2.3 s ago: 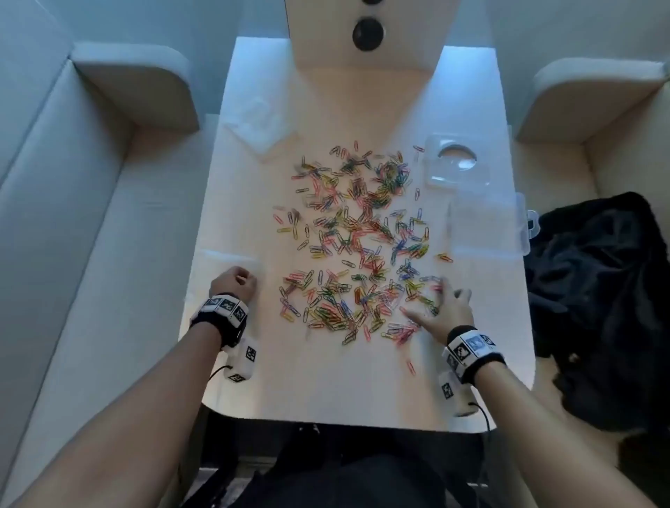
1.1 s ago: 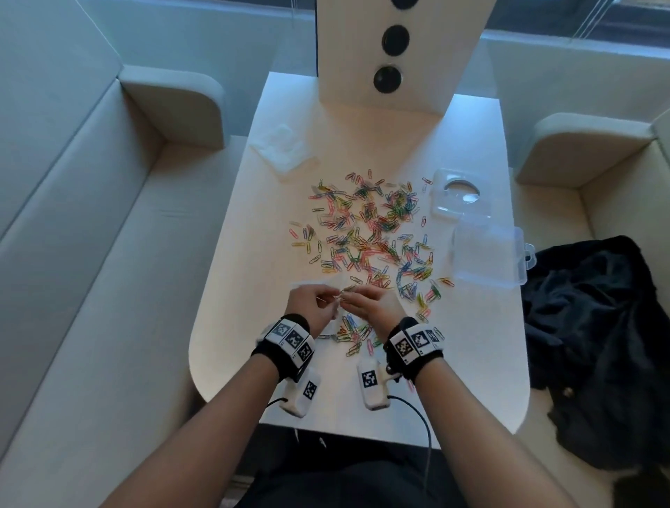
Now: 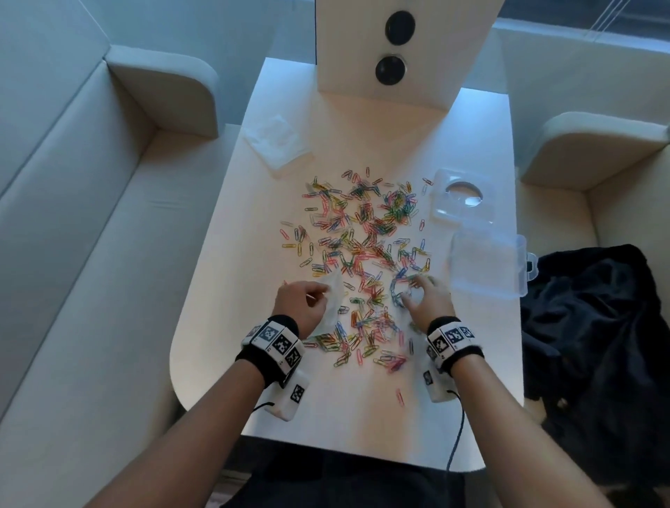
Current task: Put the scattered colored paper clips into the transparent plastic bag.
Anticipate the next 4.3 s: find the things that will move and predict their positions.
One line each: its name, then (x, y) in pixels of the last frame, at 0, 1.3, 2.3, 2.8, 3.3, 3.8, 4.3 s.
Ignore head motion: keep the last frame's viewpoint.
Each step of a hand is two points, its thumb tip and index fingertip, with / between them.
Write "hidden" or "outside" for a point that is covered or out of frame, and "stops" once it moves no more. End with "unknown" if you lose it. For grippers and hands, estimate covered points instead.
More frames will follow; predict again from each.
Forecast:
small transparent plastic bag: (327, 301) (345, 305) (332, 300) (350, 301) (354, 316) (354, 297) (341, 285)
left hand: (324, 297)/(327, 288) (344, 306)/(352, 300) (331, 296)/(336, 288) (349, 305)/(355, 296) (356, 307)/(364, 299) (348, 297)/(353, 292) (341, 285)/(339, 284)
right hand: (403, 294)/(415, 276) (363, 310)/(357, 301) (378, 331)/(379, 322) (386, 310)/(382, 298) (370, 314)/(360, 313) (380, 301)/(372, 293) (385, 367)/(427, 334)

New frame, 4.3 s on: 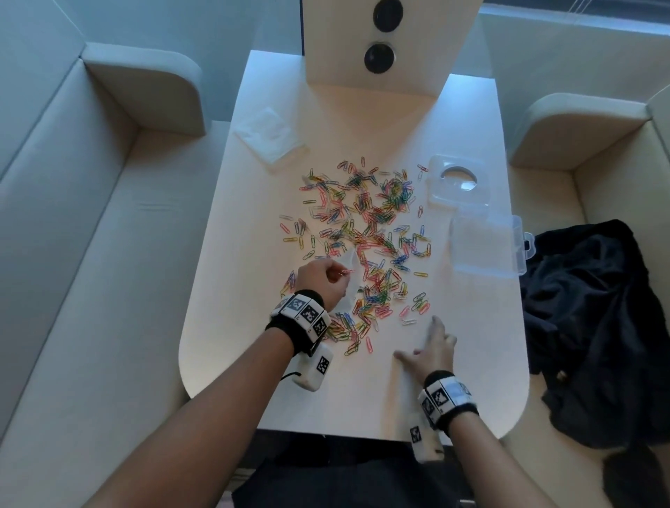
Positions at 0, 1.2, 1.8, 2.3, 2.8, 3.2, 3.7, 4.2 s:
small transparent plastic bag: (349, 274) (359, 287) (367, 291) (303, 266) (272, 269) (309, 291) (330, 298) (329, 300)
left hand: (349, 274)/(346, 274) (365, 276)/(362, 265) (368, 279)/(369, 271) (279, 248)/(285, 244) (262, 263)/(268, 258) (306, 277)/(311, 274) (324, 286)/(329, 281) (321, 286)/(328, 281)
right hand: (395, 353)/(433, 318) (375, 282)/(374, 274) (371, 288)/(366, 288) (395, 315)/(423, 297) (391, 296)/(384, 275) (399, 282)/(398, 276) (343, 291)/(338, 282) (336, 285)/(330, 279)

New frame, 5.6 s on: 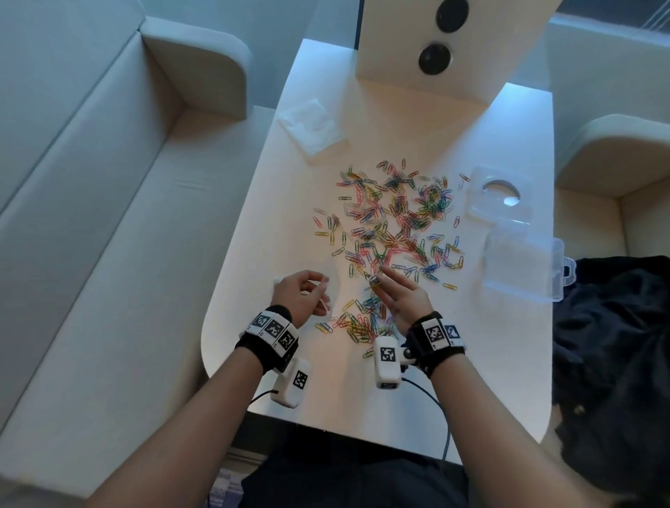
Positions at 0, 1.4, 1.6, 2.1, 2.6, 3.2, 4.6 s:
small transparent plastic bag: (323, 299) (316, 295) (298, 291) (313, 303) (332, 313) (343, 306) (331, 310)
bunch of colored paper clips: (361, 319) (361, 319) (388, 312) (395, 312) (371, 346) stops
left hand: (326, 281)/(325, 281) (305, 284)/(315, 278) (282, 279)/(294, 271) (301, 295)/(312, 289) (324, 298)/(335, 294) (334, 297)/(345, 294) (325, 303)/(335, 301)
right hand: (381, 278)/(381, 268) (359, 281)/(342, 280) (336, 338)/(317, 323) (370, 331)/(360, 322) (389, 299)/(389, 291) (357, 299)/(348, 290) (391, 308)/(389, 304)

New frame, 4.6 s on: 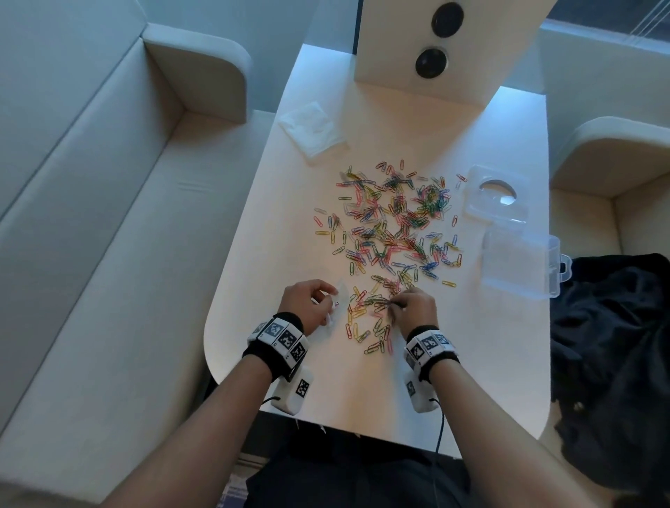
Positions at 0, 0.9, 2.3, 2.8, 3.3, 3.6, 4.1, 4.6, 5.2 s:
small transparent plastic bag: (333, 306) (359, 307) (333, 295) (351, 303) (353, 307) (349, 305) (320, 297) (329, 308) (344, 307)
bunch of colored paper clips: (372, 316) (372, 316) (372, 316) (372, 316) (372, 316) (372, 316) (361, 311) (364, 329) (360, 335)
left hand: (327, 299)/(337, 297) (354, 297)/(360, 294) (329, 287)/(335, 285) (347, 293)/(350, 290) (346, 295)/(350, 292) (341, 290)/(347, 288) (309, 287)/(316, 283) (318, 299)/(325, 297) (336, 297)/(342, 294)
right hand: (392, 305)/(390, 301) (367, 302)/(359, 294) (388, 299)/(388, 293) (360, 297)/(358, 291) (360, 300)/(360, 288) (358, 291)/(349, 295) (351, 329)/(364, 290) (377, 324)/(370, 320) (354, 295)/(351, 294)

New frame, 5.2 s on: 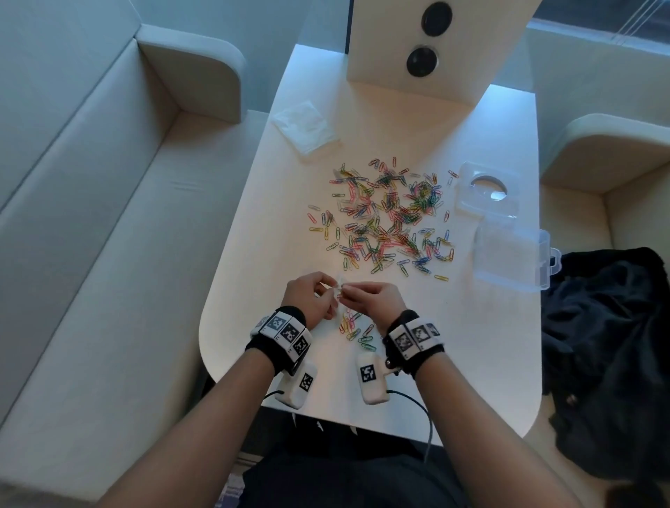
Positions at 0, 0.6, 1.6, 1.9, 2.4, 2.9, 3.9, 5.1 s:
small transparent plastic bag: (337, 301) (328, 301) (317, 310) (324, 308) (340, 310) (334, 315) (317, 306) (344, 299)
bunch of colored paper clips: (356, 330) (356, 330) (361, 306) (370, 291) (343, 298) hidden hidden hidden
left hand: (329, 290)/(335, 288) (317, 290)/(326, 287) (308, 303)/(315, 300) (317, 300)/(324, 298) (330, 294)/(338, 291) (325, 292)/(333, 290) (305, 295)/(314, 293) (335, 288)/(344, 286)
right hand: (347, 289)/(344, 288) (348, 287)/(334, 289) (364, 312)/(357, 313) (373, 293)/(371, 284) (349, 297)/(343, 296) (338, 298)/(331, 303) (364, 291)/(364, 287) (353, 289)/(347, 282)

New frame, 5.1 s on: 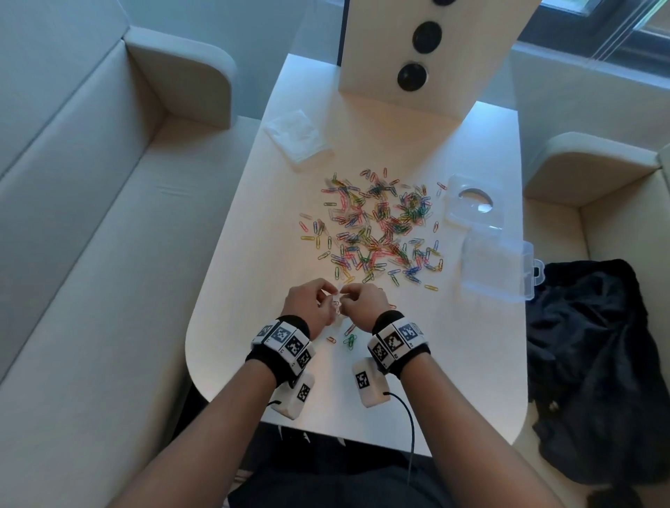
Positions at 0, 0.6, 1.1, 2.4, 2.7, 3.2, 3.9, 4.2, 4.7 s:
small transparent plastic bag: (336, 309) (311, 296) (317, 299) (336, 300) (322, 301) (310, 302) (339, 294) (356, 291) (360, 287)
left hand: (328, 298)/(336, 296) (296, 285)/(303, 281) (302, 289)/(310, 284) (323, 292)/(334, 289) (307, 291)/(317, 290) (296, 293)/(306, 292) (333, 282)/(342, 282) (352, 279)/(357, 277) (359, 279)/(361, 277)
right hand: (346, 299)/(339, 292) (352, 375)/(328, 354) (370, 296)/(357, 275) (354, 287)/(346, 276) (337, 352)/(386, 317) (363, 272)/(385, 259) (405, 275)/(404, 272) (374, 281)/(372, 274) (375, 276)/(369, 268)

